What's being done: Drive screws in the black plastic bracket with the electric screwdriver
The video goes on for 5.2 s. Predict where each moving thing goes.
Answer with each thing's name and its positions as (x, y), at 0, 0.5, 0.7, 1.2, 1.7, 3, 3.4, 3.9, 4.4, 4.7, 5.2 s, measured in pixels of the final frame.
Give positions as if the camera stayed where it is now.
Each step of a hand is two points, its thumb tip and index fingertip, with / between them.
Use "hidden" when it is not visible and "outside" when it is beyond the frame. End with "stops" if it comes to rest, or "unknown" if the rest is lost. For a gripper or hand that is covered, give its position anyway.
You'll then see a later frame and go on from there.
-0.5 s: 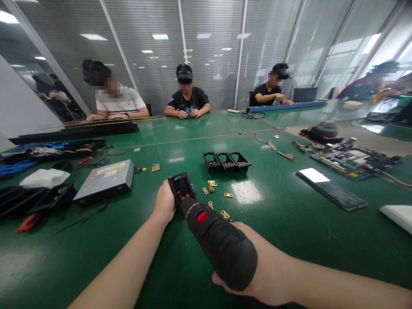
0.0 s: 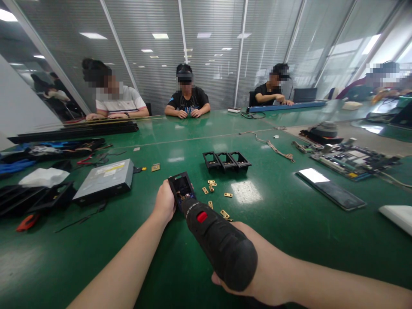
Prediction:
right hand: (211, 287)/(219, 263) (215, 290)/(217, 261) (212, 294)/(218, 263) (209, 295)/(217, 262) (206, 299)/(218, 263) outside/(213, 271) outside/(213, 270) outside/(215, 272) outside/(211, 270) outside/(212, 269) (209, 305)/(216, 271)

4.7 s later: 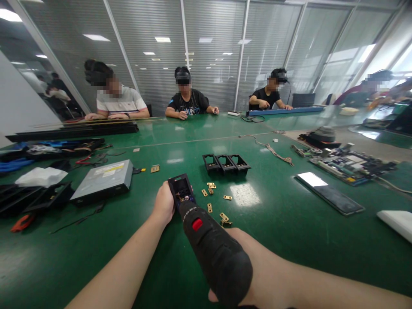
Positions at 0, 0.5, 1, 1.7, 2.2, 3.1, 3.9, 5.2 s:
right hand: outside/(211, 272) outside/(215, 275) outside/(215, 275) outside/(213, 276) outside/(211, 289) outside/(214, 287) outside/(211, 287) outside/(218, 292)

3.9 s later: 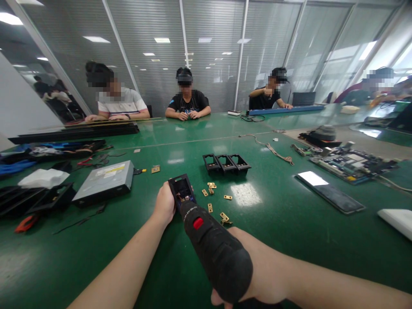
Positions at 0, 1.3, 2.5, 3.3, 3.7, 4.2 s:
right hand: outside/(212, 286) outside/(219, 291) outside/(217, 289) stops

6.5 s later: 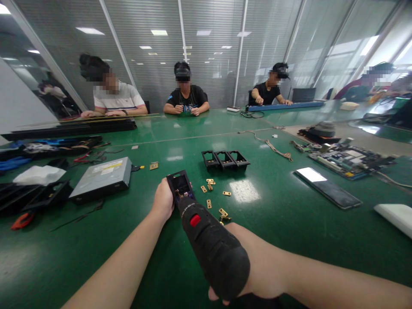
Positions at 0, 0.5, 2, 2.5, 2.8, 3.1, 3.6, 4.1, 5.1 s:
left hand: (172, 177)/(184, 177) (173, 177)/(184, 177) (174, 177)/(185, 178) (172, 177)/(185, 178) (173, 177)/(185, 177) (173, 177)/(185, 177) (173, 178)/(184, 177) (173, 177)/(185, 178) (161, 172)/(183, 175)
right hand: outside/(217, 288) outside/(218, 286) outside/(209, 273) outside/(222, 276) outside/(220, 281) outside/(225, 281) outside/(220, 284) outside/(216, 283) outside/(214, 284)

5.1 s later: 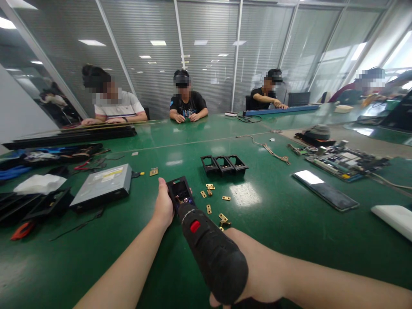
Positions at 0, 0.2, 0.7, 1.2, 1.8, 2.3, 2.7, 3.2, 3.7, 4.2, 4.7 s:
right hand: outside/(215, 291) outside/(215, 295) outside/(214, 295) outside/(214, 299) outside/(213, 295) outside/(218, 298) outside/(217, 297) outside/(218, 291) outside/(217, 291) outside/(221, 286) outside/(222, 279)

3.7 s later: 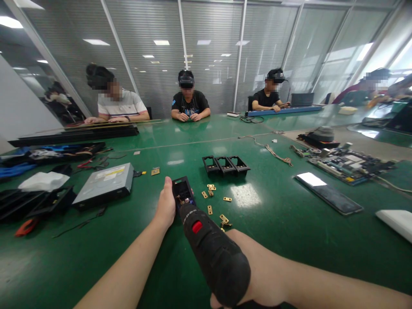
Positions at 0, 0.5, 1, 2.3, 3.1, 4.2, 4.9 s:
right hand: outside/(218, 293) outside/(222, 288) outside/(223, 281) outside/(210, 285) outside/(215, 289) outside/(210, 285) outside/(211, 282)

